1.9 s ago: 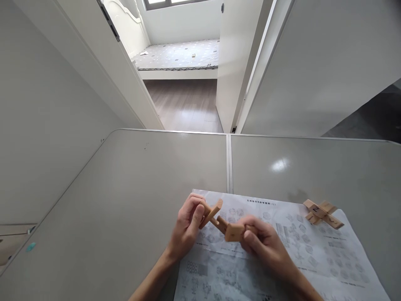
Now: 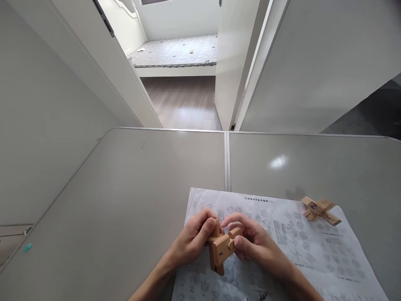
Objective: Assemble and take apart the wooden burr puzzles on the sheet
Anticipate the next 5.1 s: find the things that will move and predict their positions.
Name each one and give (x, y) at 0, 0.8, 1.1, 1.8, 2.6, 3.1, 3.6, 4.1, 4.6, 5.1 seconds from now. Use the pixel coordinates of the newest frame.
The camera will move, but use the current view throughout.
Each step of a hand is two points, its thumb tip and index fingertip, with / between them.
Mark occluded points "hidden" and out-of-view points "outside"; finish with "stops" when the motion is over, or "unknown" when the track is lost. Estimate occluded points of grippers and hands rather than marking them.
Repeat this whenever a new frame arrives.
orange-brown flat-slat burr puzzle: (219, 245) (212, 247) (211, 250) (276, 201) (297, 204) stops
orange-brown notched wooden slat: (228, 245) (206, 244) (203, 248) hidden hidden hidden hidden hidden hidden hidden
left hand: (214, 220)/(215, 232) (208, 218)/(215, 232) (207, 219)/(212, 234) (200, 198)/(212, 204) (202, 204)/(207, 208) (199, 201)/(204, 208) (198, 201)/(204, 207) (198, 200)/(203, 207) (198, 199)/(204, 205) (199, 199)/(204, 204)
right hand: (230, 238)/(221, 231) (224, 239)/(227, 237) (225, 245)/(226, 242) (291, 210)/(287, 211) (285, 241)/(278, 233) (247, 223)/(241, 224) (246, 221)/(240, 226) (246, 222)/(239, 226) (246, 220)/(240, 224) (245, 221)/(239, 223)

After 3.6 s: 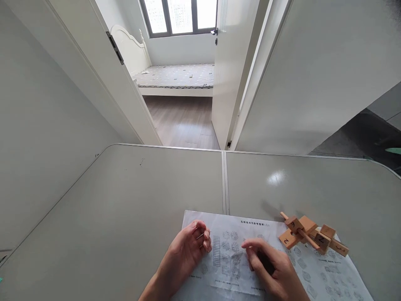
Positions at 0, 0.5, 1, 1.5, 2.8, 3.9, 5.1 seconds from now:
right hand: (248, 249)/(242, 254) (248, 249)/(241, 255) (248, 247)/(241, 251) (247, 248)/(241, 251) (251, 245)/(243, 248) (250, 245)/(243, 249) (349, 239)/(374, 290)

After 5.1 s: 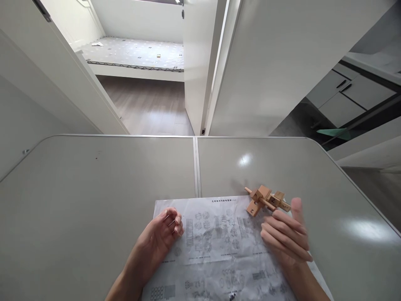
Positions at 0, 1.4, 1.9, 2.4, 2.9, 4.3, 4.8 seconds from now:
pale square-bar burr puzzle: (278, 201) (189, 231) (171, 238) (173, 240) (174, 238) (175, 237) (177, 234)
left hand: (168, 213)/(174, 217) (166, 237)/(190, 214) (165, 254)/(189, 219) (177, 263)/(186, 221) (187, 259)/(183, 219) (189, 260)/(182, 214) (193, 250)/(181, 213)
right hand: (290, 201)/(303, 235) (188, 247)/(207, 280) (175, 255)/(179, 272) (175, 255)/(186, 268) (174, 250)/(186, 266) (184, 242)/(188, 255) (185, 240)/(187, 252)

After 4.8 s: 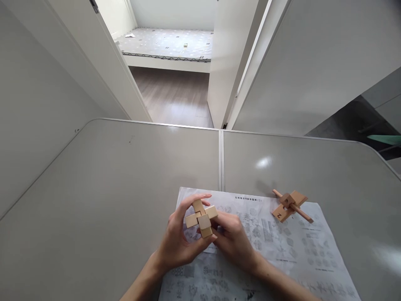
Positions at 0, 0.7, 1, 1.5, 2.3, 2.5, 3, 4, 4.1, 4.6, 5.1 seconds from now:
pale square-bar burr puzzle: (202, 218) (201, 217) (204, 213) (197, 214) (196, 217) (194, 217) (193, 215) (184, 205) (184, 205) (185, 206) (190, 212)
pale notched wooden bar: hidden hidden hidden hidden hidden hidden hidden (203, 215) (202, 216) (207, 223) (207, 223)
left hand: (215, 236)/(207, 199) (214, 240)/(208, 198) (213, 235)/(203, 193) (203, 229)/(209, 202) (196, 213)/(213, 203) (195, 209)/(212, 206) (198, 206)/(211, 208) (188, 197)/(200, 201) (189, 198)/(200, 200) (193, 200)/(200, 215) (197, 209)/(204, 215)
right hand: (206, 226)/(208, 237) (204, 225)/(208, 236) (206, 222)/(213, 231) (204, 224)/(209, 223) (197, 231)/(198, 219) (200, 229)/(198, 218) (203, 228)/(201, 224) (203, 216)/(201, 209) (204, 215)/(202, 203) (206, 215)/(201, 206) (203, 219)/(201, 205)

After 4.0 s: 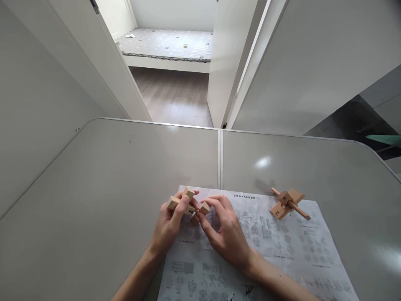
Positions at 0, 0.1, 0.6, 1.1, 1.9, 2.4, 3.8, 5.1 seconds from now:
pale square-bar burr puzzle: (183, 202) (183, 202) (185, 203) (189, 209) (195, 210) (197, 211) stops
pale notched wooden bar: (202, 212) (201, 213) (206, 220) stops
left hand: (187, 195)/(199, 199) (188, 195)/(199, 197) (192, 197)/(199, 213) (196, 206)/(203, 213) (199, 206)/(200, 208) (200, 207)/(201, 208) (197, 208)/(199, 207) (202, 209)/(202, 209)
right hand: (202, 214)/(200, 207) (203, 213)/(201, 201) (205, 212)/(200, 204) (202, 217)/(200, 203) (202, 218)/(202, 223) (205, 217)/(203, 227) (208, 213)/(204, 227) (210, 211)/(206, 228)

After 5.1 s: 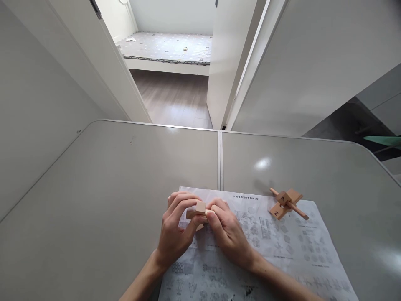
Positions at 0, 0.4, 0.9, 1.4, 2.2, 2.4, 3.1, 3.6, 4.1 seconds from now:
pale notched wooden bar: (207, 214) (207, 214) (207, 214) (207, 214) (206, 219) (204, 214) (186, 198) stops
pale notched wooden bar: hidden hidden (205, 219) (211, 226) (200, 200) (201, 202) (184, 189) stops
pale notched wooden bar: hidden hidden (210, 211) (215, 204) (219, 191) (219, 192) (203, 202) (197, 207) (197, 208)
left hand: (202, 209)/(202, 209) (201, 210)/(201, 210) (203, 214)/(205, 215) (205, 220)/(209, 221) (211, 217)/(207, 190) (205, 212)/(207, 192) (185, 200)/(185, 182) (192, 207)/(194, 188) (195, 206)/(195, 207)
right hand: (210, 211)/(207, 228) (209, 212)/(206, 228) (216, 207)/(210, 226) (229, 193)/(220, 213) (232, 194)/(225, 214) (230, 194)/(224, 214) (210, 211)/(203, 201) (208, 212)/(200, 207) (208, 211)/(202, 204)

